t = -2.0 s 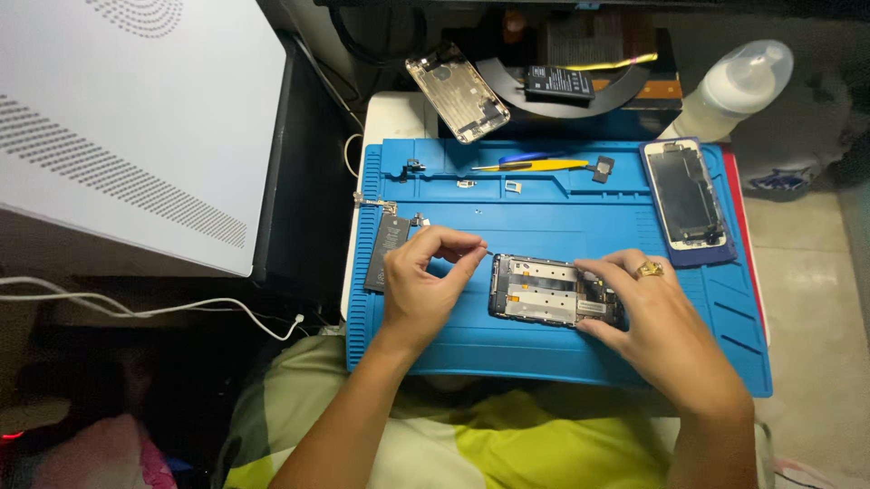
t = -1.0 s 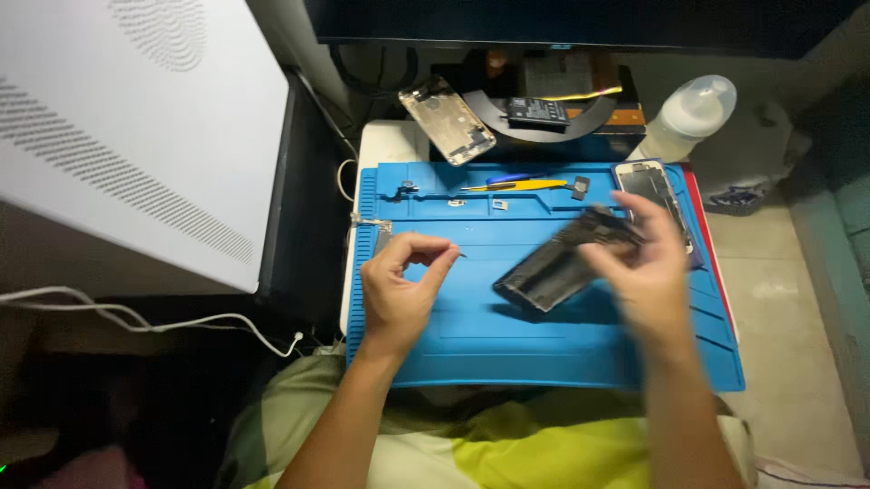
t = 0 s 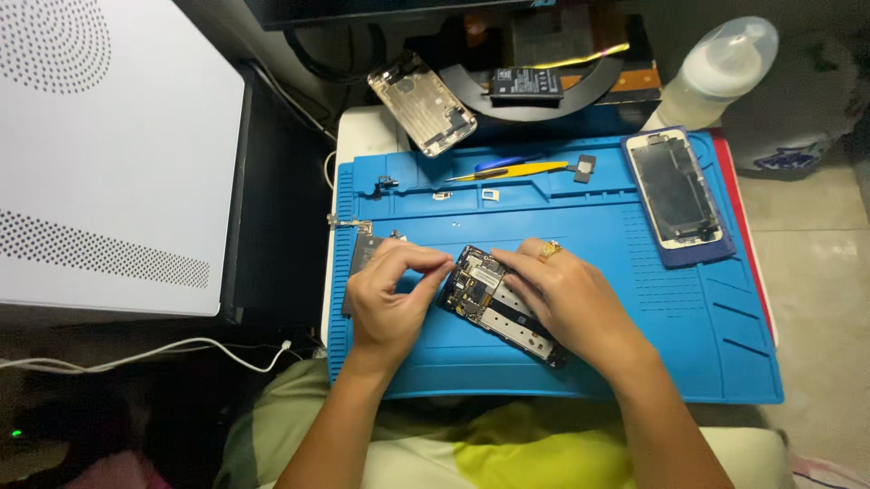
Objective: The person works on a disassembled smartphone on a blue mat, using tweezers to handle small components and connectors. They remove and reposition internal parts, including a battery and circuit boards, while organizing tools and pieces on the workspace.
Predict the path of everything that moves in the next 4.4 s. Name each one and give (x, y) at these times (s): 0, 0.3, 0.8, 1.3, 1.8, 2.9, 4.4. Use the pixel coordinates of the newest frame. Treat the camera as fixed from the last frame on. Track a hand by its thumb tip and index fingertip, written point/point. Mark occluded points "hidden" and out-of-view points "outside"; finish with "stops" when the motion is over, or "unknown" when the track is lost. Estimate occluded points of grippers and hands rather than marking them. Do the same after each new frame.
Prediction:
black phone chassis with exposed internals: (506, 307) (504, 312) (500, 306) (518, 295) (514, 295) (523, 278) (522, 277)
left hand: (452, 259)/(447, 260) (460, 258)/(459, 258) (441, 258)/(443, 257) (444, 263)/(442, 260) (448, 267)/(448, 263) (458, 287)/(461, 281) (468, 291)/(469, 284)
right hand: (508, 276)/(495, 261) (507, 277)/(497, 268) (501, 342)/(498, 271) (523, 336)/(504, 264) (534, 335)/(522, 256) (523, 309)/(519, 251) (521, 310)/(519, 252)

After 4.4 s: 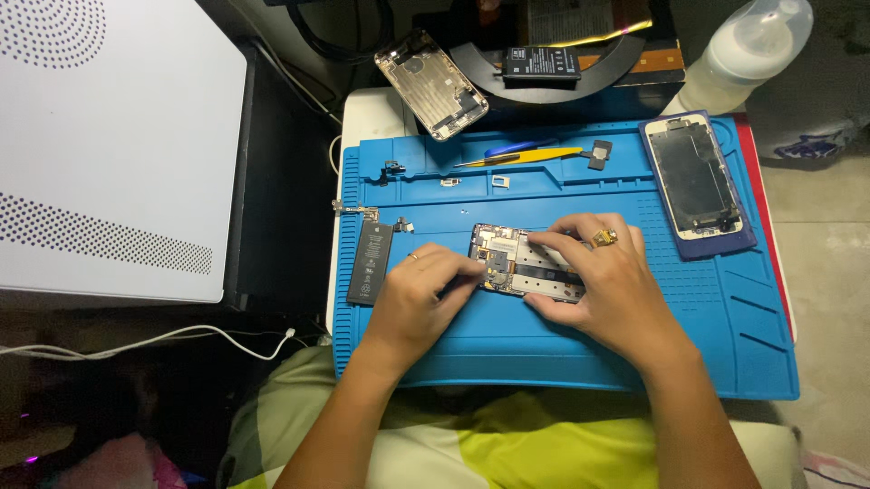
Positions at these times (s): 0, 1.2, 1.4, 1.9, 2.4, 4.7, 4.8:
left hand: (478, 280)/(478, 273) (484, 278)/(481, 277) (481, 277)/(483, 276) (485, 278)/(487, 276) (479, 274)/(487, 275) (417, 249)/(422, 247) (426, 254)/(428, 252)
right hand: (531, 300)/(531, 240) (503, 295)/(507, 242) (501, 296)/(507, 241) (500, 296)/(506, 242) (500, 295)/(508, 240) outside (606, 421)/(612, 425)

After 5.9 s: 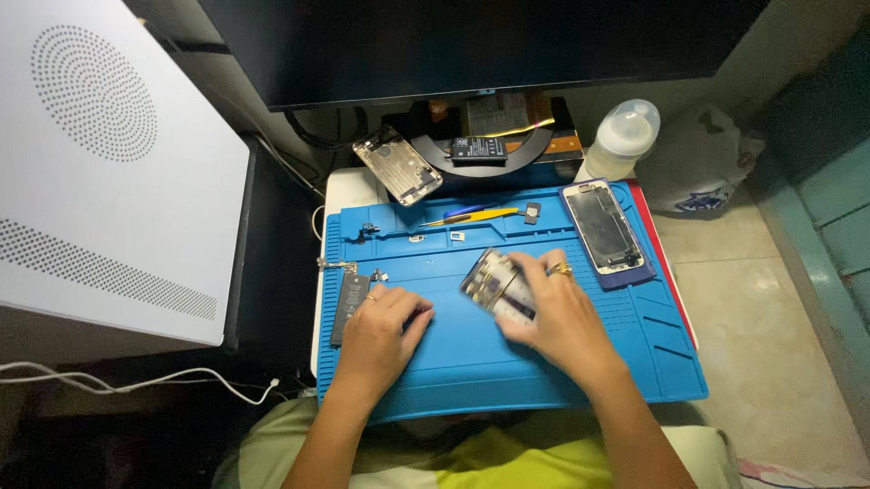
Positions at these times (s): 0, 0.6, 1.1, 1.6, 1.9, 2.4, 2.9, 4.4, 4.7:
black phone chassis with exposed internals: (510, 295) (538, 251) (540, 250) (550, 259) stops
gold phone back housing: (397, 166) (397, 166) (398, 165) (442, 219) (477, 273) (455, 325) hidden (449, 337) (449, 337)
left hand: (426, 312)/(427, 312) (398, 298)/(431, 291) (402, 196)/(403, 216) (434, 262)/(442, 286) (468, 312)/(469, 324) (381, 298)/(396, 267) (433, 334)/(453, 300) (435, 325)/(436, 315) (387, 301)/(402, 289)
right hand: (503, 325)/(512, 259) (521, 271)/(555, 226) (519, 264)/(549, 232) (509, 256)/(511, 233) (505, 279)/(483, 249) (485, 321)/(449, 303) (455, 333)/(444, 333) (460, 312)/(457, 306) (448, 316)/(439, 306)

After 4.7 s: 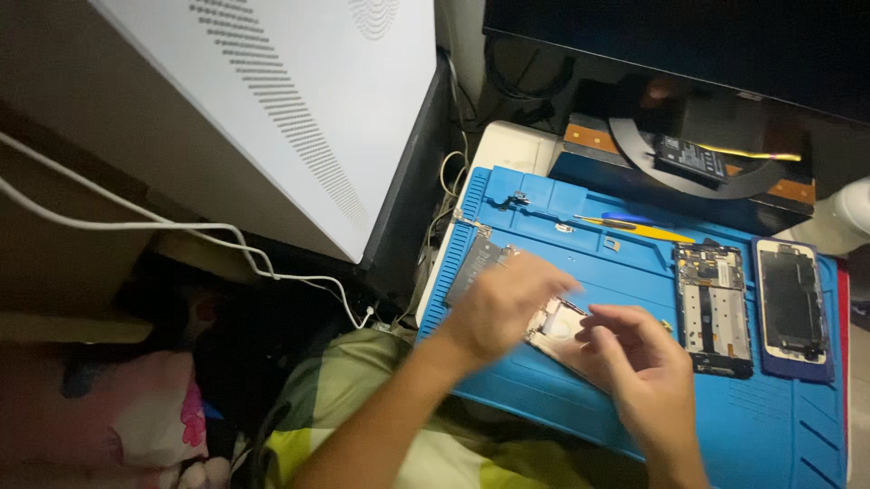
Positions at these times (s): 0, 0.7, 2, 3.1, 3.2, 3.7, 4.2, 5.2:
gold phone back housing: (582, 345) (582, 345) (582, 345) (593, 342) (587, 347) (598, 339) stops
narrow phone logic board: (476, 227) (477, 226) (575, 311) (562, 323) (544, 295) (540, 295) (560, 316) (582, 322)
left hand: (550, 290)/(572, 284) (470, 204)/(468, 195) (541, 262)/(552, 271) (553, 329)/(560, 306) (535, 306)/(538, 285) (534, 306)/(532, 290) (550, 319)/(554, 299) (570, 319)/(573, 305)
right hand: (596, 328)/(585, 313) (479, 324)/(495, 257) (590, 339)/(583, 325) (580, 374)/(613, 303) (583, 392)/(609, 309) (596, 367)/(573, 335) (544, 368)/(553, 330) (546, 368)/(557, 334)

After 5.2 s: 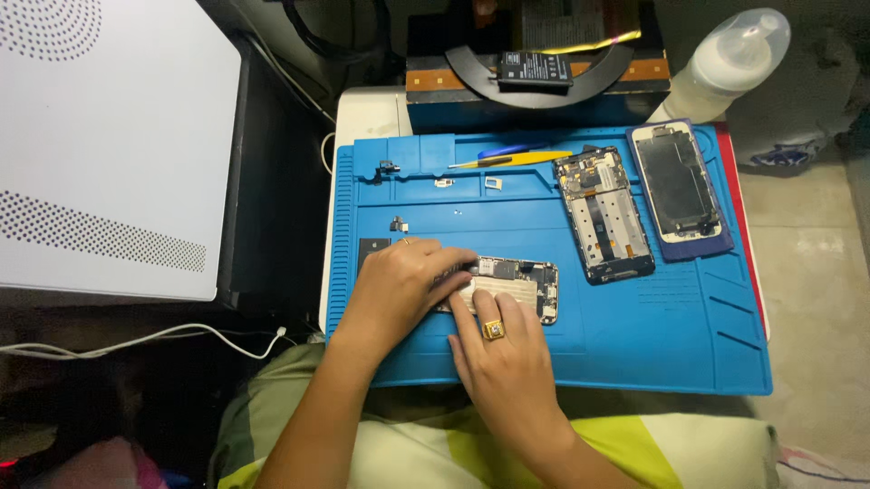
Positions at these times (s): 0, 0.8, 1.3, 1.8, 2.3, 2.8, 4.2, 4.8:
gold phone back housing: (495, 289) (495, 286) (489, 279) (477, 280) stops
narrow phone logic board: (492, 269) (476, 267) (466, 259) (467, 259) (468, 261) (468, 261) (453, 258) (453, 258)
long black phone battery: (371, 254) (371, 254) (371, 254) (371, 254) (366, 280) (364, 268) (389, 232) (389, 232)
left hand: (467, 274)/(468, 258) (383, 241)/(399, 222) (416, 247)/(434, 210) (469, 280)/(474, 234) (390, 310)/(391, 248) (374, 310)/(373, 255) (439, 207)/(447, 206) (429, 220)/(438, 217)
right hand: (454, 330)/(455, 294) (482, 318)/(490, 264) (471, 305)/(470, 259) (475, 277)/(470, 271) (488, 262)/(484, 264) (484, 262)/(480, 263) (474, 260)/(475, 240) (464, 261)/(472, 254)

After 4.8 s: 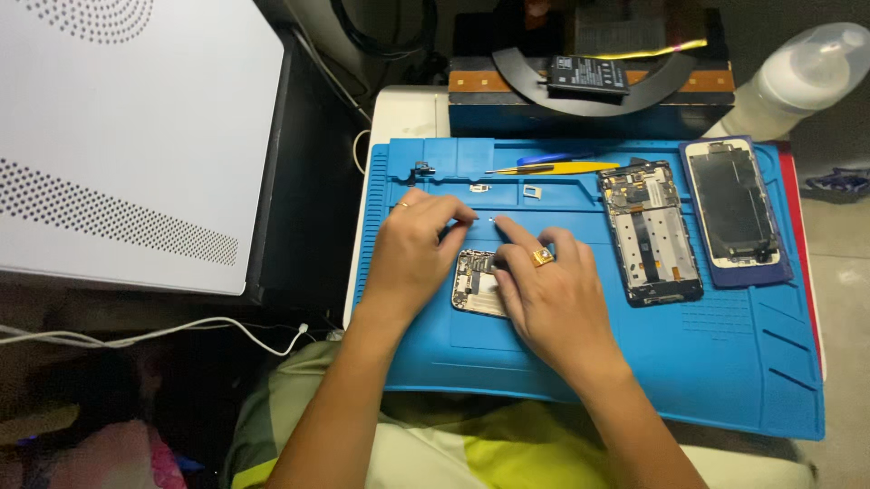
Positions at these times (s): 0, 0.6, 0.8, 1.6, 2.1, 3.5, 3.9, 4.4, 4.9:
gold phone back housing: (511, 288) (511, 288) (511, 288) (510, 287) (511, 288) (508, 288) (505, 285) (511, 304) (514, 317)
narrow phone logic board: (481, 265) (481, 265) (481, 265) (506, 264) (508, 266) (504, 266) (508, 266) (507, 283) (512, 294)
left hand: (462, 224)/(473, 222) (468, 227)/(477, 225) (469, 230)/(478, 226) (498, 247)/(505, 246) (500, 256)/(509, 254) (500, 259)/(513, 253) (500, 259)/(513, 251) (484, 270)/(499, 261) (500, 287)/(516, 274)
right hand: (497, 270)/(505, 263) (497, 270)/(509, 261) (498, 272)/(511, 265) (517, 256)/(522, 239) (515, 257)/(520, 253) (514, 257)/(519, 261) (509, 270)/(520, 251) (518, 344)/(528, 268) (517, 351)/(525, 295)

